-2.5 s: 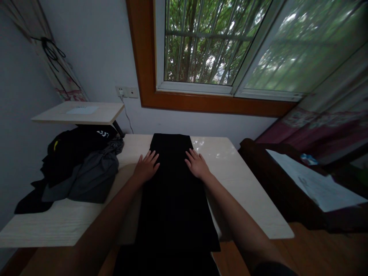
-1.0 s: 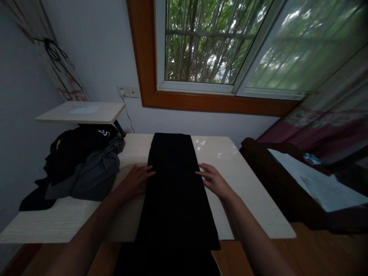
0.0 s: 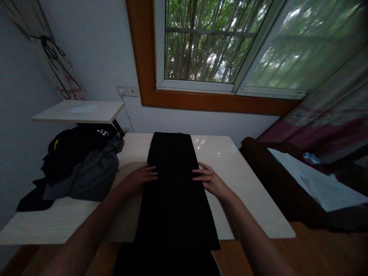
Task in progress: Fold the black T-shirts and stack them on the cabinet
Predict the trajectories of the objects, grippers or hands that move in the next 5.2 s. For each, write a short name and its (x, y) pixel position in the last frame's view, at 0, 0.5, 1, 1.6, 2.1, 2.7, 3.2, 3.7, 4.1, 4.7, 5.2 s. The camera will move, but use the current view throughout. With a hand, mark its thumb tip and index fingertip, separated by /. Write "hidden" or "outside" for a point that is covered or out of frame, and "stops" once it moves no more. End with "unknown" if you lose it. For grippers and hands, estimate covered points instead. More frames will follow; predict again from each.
plain black folded garment: (174, 184) (169, 182) (167, 167) (168, 175) (168, 177) (168, 174) (168, 175) (168, 175) (168, 182) stops
left hand: (147, 180)/(159, 180) (140, 188)/(145, 188) (142, 168)/(140, 157) (141, 179)/(145, 166) (140, 175)/(148, 174) (146, 162)/(140, 153) (146, 165)/(140, 154) (145, 165)/(141, 154) (145, 167)/(145, 158) (147, 168)/(145, 154) (147, 151)/(143, 145)
right hand: (198, 181)/(193, 180) (201, 180)/(200, 182) (192, 167)/(191, 157) (194, 179)/(190, 165) (193, 179)/(188, 178) (190, 162)/(191, 155) (190, 165)/(190, 156) (190, 168)/(191, 161) (192, 177)/(192, 168) (192, 166)/(191, 158) (188, 155)/(186, 151)

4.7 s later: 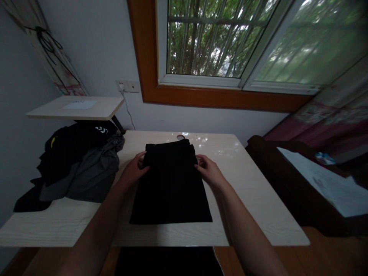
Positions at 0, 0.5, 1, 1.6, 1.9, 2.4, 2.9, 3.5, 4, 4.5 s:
left hand: (148, 167)/(146, 152) (148, 149)/(144, 143) (148, 150)/(145, 142) (147, 150)/(141, 141) (147, 149)/(143, 141) (146, 150)/(141, 142) (146, 150)/(139, 140) (147, 150)/(149, 144) (152, 157)/(156, 150) (152, 157)/(153, 148)
right hand: (196, 166)/(195, 157) (191, 154)/(189, 150) (194, 148)/(190, 145) (189, 151)/(187, 147) (194, 148)/(190, 145) (190, 151)/(189, 144) (190, 150)/(190, 142) (190, 150)/(192, 141) (192, 149)/(189, 141) (179, 158)/(180, 149)

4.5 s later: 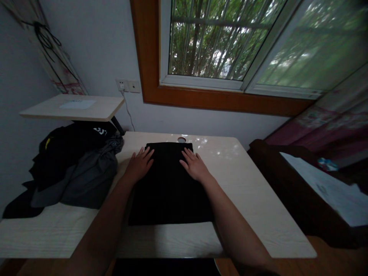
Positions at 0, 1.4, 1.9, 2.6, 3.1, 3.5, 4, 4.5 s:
left hand: (152, 161)/(153, 151) (152, 160)/(153, 150) (152, 161)/(153, 150) (173, 184)/(175, 171) (148, 191)/(150, 175) (132, 186)/(135, 175) (147, 165)/(138, 154) (149, 172)/(145, 156)
right hand: (181, 162)/(181, 152) (193, 152)/(195, 142) (176, 169)/(176, 158) (188, 174)/(188, 161) (192, 175)/(192, 162) (204, 170)/(200, 164) (196, 171)/(197, 161) (200, 176)/(198, 163)

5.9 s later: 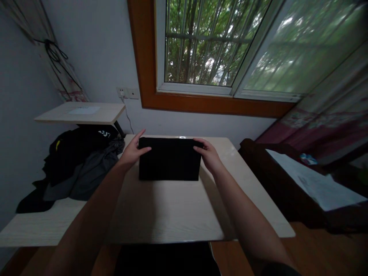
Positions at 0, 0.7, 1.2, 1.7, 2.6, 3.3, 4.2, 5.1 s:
plain black folded garment: (170, 159) (166, 169) (167, 172) (167, 171) (167, 164) stops
left hand: (153, 151)/(146, 134) (145, 184)/(138, 160) (149, 173)/(139, 154) (149, 168)/(142, 155) (146, 156)/(138, 147) (164, 161)/(166, 154) (139, 159)/(141, 155) (145, 169)/(139, 154)
right hand: (194, 148)/(193, 140) (195, 181)/(191, 180) (189, 170)/(191, 155) (190, 169)/(190, 158) (190, 155)/(191, 147) (169, 160)/(168, 152) (186, 163)/(187, 155) (190, 168)/(192, 161)

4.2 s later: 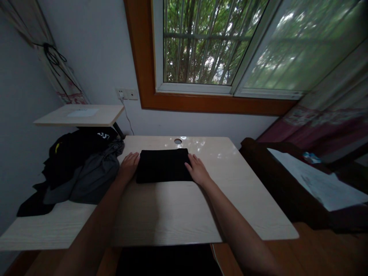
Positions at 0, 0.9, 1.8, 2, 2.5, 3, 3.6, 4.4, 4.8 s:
left hand: (139, 160)/(141, 156) (144, 171)/(139, 155) (142, 167)/(139, 154) (141, 166)/(138, 155) (143, 162)/(140, 154) (142, 163)/(144, 155) (149, 171)/(152, 160) (147, 170)/(149, 159) (141, 165)/(144, 157)
right hand: (186, 164)/(187, 155) (189, 169)/(192, 161) (189, 165)/(186, 158) (187, 164)/(183, 159) (192, 163)/(188, 159) (192, 164)/(191, 155) (188, 169)/(186, 162) (175, 160)/(176, 154) (182, 158)/(186, 156)

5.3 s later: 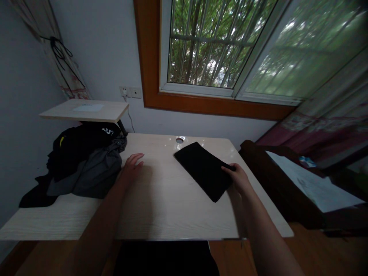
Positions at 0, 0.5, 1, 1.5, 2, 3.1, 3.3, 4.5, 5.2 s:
plain black folded garment: (205, 170) (211, 172) (211, 172) (234, 168) (241, 166) stops
black T-shirt with white print: (94, 136) (94, 136) (94, 136) (94, 136) (94, 136) (94, 136) (94, 136) (146, 161) (178, 173)
left hand: (142, 162)/(145, 156) (144, 163)/(147, 159) (143, 164)/(146, 160) (144, 164)/(147, 162) (144, 164)/(147, 162) (143, 163)/(147, 160) (132, 157)/(136, 152) (144, 155)/(145, 155) (168, 189)/(175, 175)
right hand: (221, 167)/(227, 167) (217, 162)/(220, 159) (212, 159)/(214, 161) (238, 158)/(242, 159) (203, 159)/(204, 150) (203, 166)/(203, 160) (204, 166)/(203, 160) (204, 167)/(202, 160) (205, 170)/(199, 166)

